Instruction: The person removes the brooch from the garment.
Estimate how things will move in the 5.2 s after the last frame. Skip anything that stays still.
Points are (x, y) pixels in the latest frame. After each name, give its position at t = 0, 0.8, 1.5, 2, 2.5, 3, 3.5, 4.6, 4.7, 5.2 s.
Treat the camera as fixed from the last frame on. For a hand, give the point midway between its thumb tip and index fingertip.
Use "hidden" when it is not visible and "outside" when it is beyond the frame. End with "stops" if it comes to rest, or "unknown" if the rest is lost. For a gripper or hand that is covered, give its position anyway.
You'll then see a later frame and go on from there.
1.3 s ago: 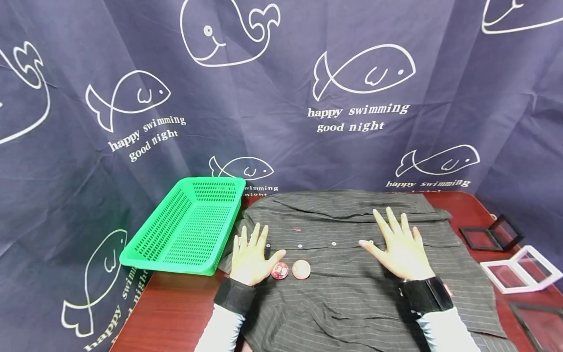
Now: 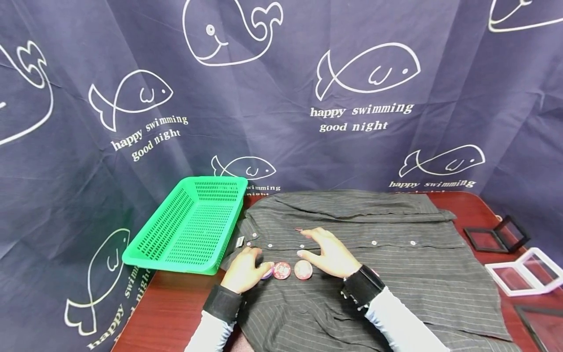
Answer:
left hand: (271, 259) (270, 271) (268, 272) (267, 274) (268, 273) (267, 271) (266, 270) (265, 270) (264, 272) (268, 276)
right hand: (305, 244) (289, 256) (282, 264) (281, 265) (279, 267) (276, 268) (277, 268) (275, 270) stops

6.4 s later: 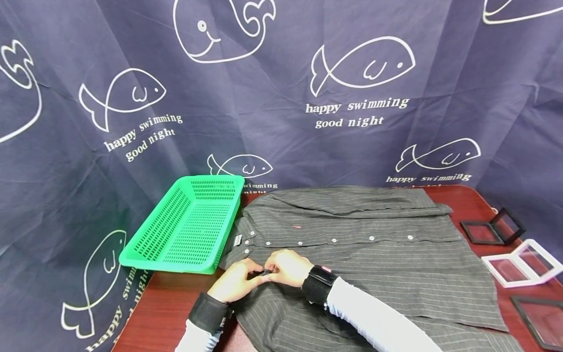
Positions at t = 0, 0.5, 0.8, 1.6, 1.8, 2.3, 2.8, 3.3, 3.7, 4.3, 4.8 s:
right hand: (270, 276) (272, 279) (273, 279) (269, 285) stops

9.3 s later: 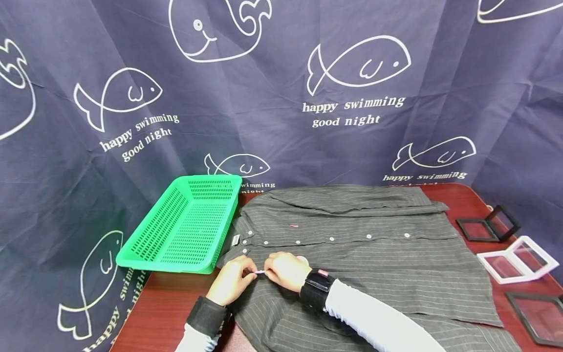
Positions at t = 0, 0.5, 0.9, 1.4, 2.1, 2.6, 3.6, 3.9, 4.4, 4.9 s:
round purple brooch: (260, 272) (262, 272) (262, 273) (261, 273) (261, 274) (261, 277) (277, 262) (293, 249) (322, 229) (331, 227)
right hand: (272, 275) (271, 272) (274, 272) (273, 270) (273, 271) (275, 273) (290, 261) (306, 248) (334, 228) (343, 227)

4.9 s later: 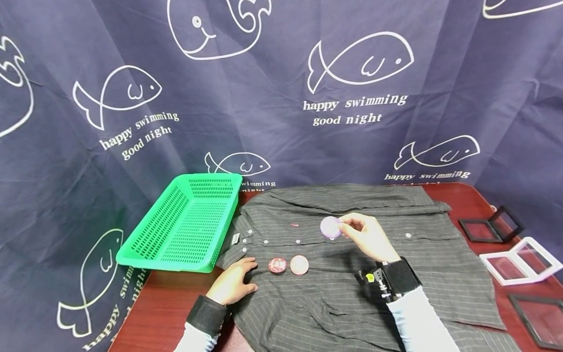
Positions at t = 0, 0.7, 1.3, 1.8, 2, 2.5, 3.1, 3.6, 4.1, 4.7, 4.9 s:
round purple brooch: (331, 227) (336, 224) (333, 223) (327, 224) (321, 228) (315, 235) (312, 237) (309, 237) (310, 235) (313, 236) (314, 237)
left hand: (262, 277) (281, 255) (305, 242) (313, 236) (313, 237) (314, 237) (311, 239) (307, 239) (307, 237) (311, 239) (313, 240)
right hand: (343, 227) (349, 225) (347, 225) (342, 229) (337, 233) (329, 239) (324, 241) (322, 244) (332, 225) (321, 232) (319, 235)

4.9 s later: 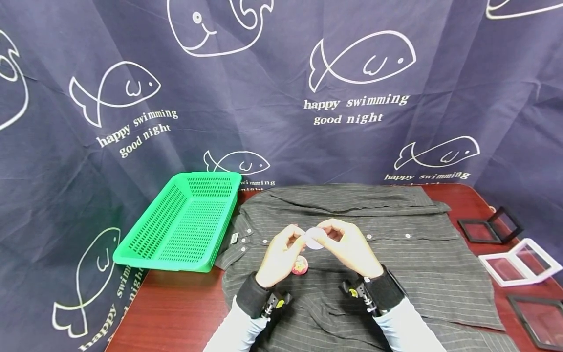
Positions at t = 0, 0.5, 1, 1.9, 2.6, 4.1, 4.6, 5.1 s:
round purple brooch: (315, 238) (315, 238) (315, 239) (315, 240) (316, 240) (308, 238) (301, 234) (300, 235)
left hand: (313, 240) (313, 240) (312, 241) (313, 242) (314, 242) (305, 240) (297, 238) (297, 238)

